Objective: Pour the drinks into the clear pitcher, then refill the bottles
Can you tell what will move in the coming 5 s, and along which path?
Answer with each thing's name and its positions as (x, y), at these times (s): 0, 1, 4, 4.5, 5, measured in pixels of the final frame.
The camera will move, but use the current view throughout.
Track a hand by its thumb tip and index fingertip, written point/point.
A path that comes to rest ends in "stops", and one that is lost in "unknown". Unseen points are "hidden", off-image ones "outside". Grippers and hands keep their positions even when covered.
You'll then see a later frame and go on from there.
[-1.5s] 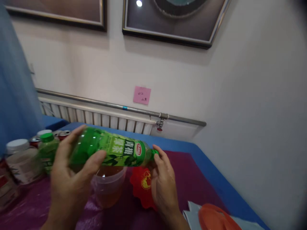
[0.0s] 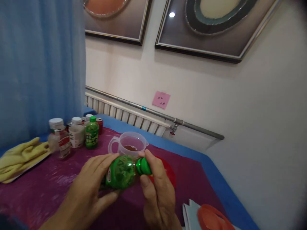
green plastic tea bottle: (120, 172) (90, 156) (84, 147) stops
orange pitcher lid: (214, 219) (214, 219) (151, 203) (131, 136) (138, 141)
left hand: (118, 181)/(121, 158) (96, 160)/(87, 151) unknown
right hand: (144, 178)/(148, 153) (140, 168)/(144, 146) outside (175, 168)/(175, 156) (179, 155)/(177, 148)

